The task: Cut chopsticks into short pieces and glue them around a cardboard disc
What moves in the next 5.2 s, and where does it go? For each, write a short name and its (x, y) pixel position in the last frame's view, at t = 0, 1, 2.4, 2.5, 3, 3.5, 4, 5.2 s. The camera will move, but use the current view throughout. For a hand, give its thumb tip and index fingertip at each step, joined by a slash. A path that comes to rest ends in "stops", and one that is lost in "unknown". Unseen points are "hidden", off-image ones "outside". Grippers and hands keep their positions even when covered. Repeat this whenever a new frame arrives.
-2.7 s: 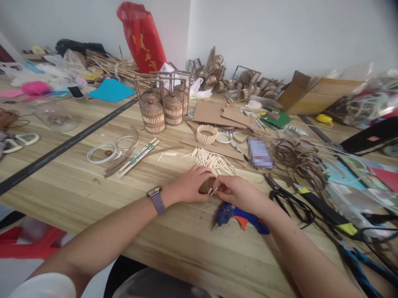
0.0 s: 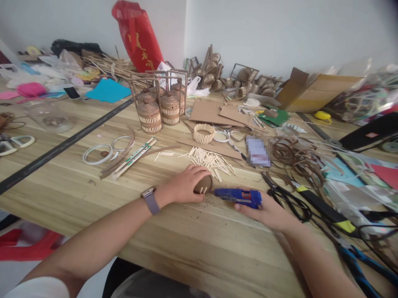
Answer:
blue hot glue gun: (241, 197) (239, 199) (241, 193) (249, 187) (230, 208) stops
right hand: (233, 206)/(229, 201) (228, 208)/(227, 207) (231, 197)/(231, 198) (235, 194)/(236, 195) (226, 203)/(236, 208) (229, 180)/(228, 186) (223, 175)/(220, 178) (213, 191)/(209, 194)

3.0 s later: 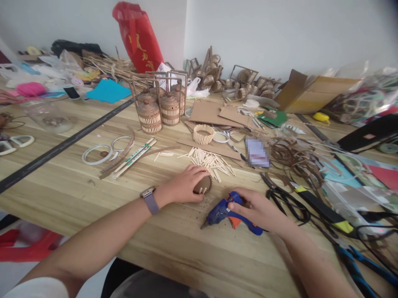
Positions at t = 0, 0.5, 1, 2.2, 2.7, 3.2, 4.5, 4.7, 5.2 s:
blue hot glue gun: (229, 208) (226, 208) (226, 208) (226, 208) (226, 208) (226, 208) (229, 204) (254, 187) (242, 194)
right hand: (226, 203)/(235, 209) (228, 180)/(227, 187) (222, 175)/(219, 178) (212, 192)/(208, 194) (212, 191)/(207, 194) (212, 189)/(209, 193) (242, 213)/(242, 212) (249, 205)/(246, 194) (231, 202)/(227, 198)

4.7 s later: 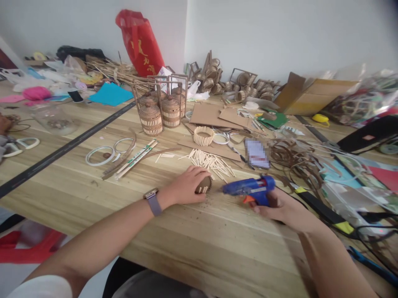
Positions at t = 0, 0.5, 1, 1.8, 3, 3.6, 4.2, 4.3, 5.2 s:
blue hot glue gun: (254, 188) (242, 195) (239, 197) (238, 198) (238, 197) (232, 209) (232, 213) stops
right hand: (249, 205)/(246, 195) (232, 203)/(227, 199) (230, 204)/(224, 201) (230, 204)/(228, 203) (229, 203)/(227, 202) (231, 209)/(235, 213) (232, 182)/(231, 183) (231, 180)/(226, 177) (228, 182)/(224, 178)

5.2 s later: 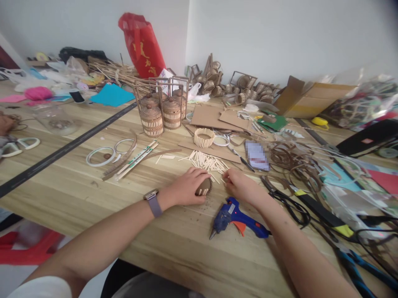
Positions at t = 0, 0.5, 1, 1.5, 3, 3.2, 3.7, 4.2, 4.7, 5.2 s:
blue hot glue gun: (234, 214) (234, 214) (234, 214) (234, 214) (230, 212) (236, 201) (245, 198) (242, 200) stops
short chopstick piece: (223, 180) (218, 185) (210, 192) (209, 191) (207, 193) stops
right hand: (228, 184)/(224, 180) (222, 185)/(220, 189) (214, 194)/(211, 196) (212, 193)/(211, 196) (249, 224)/(243, 221) (247, 214)/(239, 204) (234, 206)/(231, 203) (231, 207)/(226, 203) stops

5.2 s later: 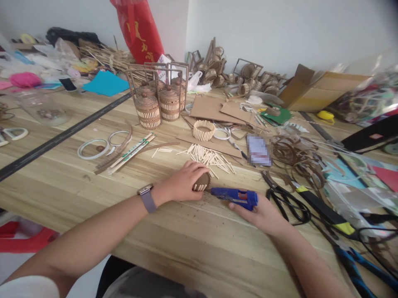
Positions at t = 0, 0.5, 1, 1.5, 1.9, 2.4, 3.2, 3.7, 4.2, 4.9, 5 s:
blue hot glue gun: (239, 197) (239, 197) (239, 197) (239, 203) (232, 218) stops
short chopstick piece: hidden hidden hidden hidden hidden (214, 172) (210, 185) (207, 186) stops
right hand: (229, 204)/(225, 202) (229, 204)/(224, 201) (229, 204)/(226, 203) (241, 209)/(237, 212) (233, 191)/(246, 203) (222, 176)/(217, 173) (213, 188)/(208, 189) (210, 189)/(207, 192) stops

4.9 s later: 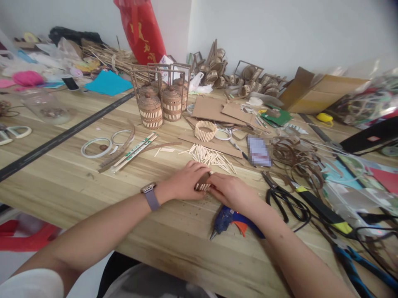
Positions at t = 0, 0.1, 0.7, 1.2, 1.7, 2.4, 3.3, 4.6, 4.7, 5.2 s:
blue hot glue gun: (233, 217) (233, 217) (234, 215) (251, 192) (245, 193) (238, 197) (237, 197) (233, 206) stops
left hand: (202, 193)/(214, 173) (203, 192)/(213, 173) (199, 192)/(212, 166) stops
right hand: (210, 188)/(209, 190) (211, 188)/(208, 188) (256, 230)/(250, 221) (244, 206)/(240, 197) (233, 202)/(230, 199) (229, 203)/(225, 200) (227, 202)/(225, 200) (235, 209)/(235, 212) (233, 205)/(237, 211) (235, 171)/(233, 173)

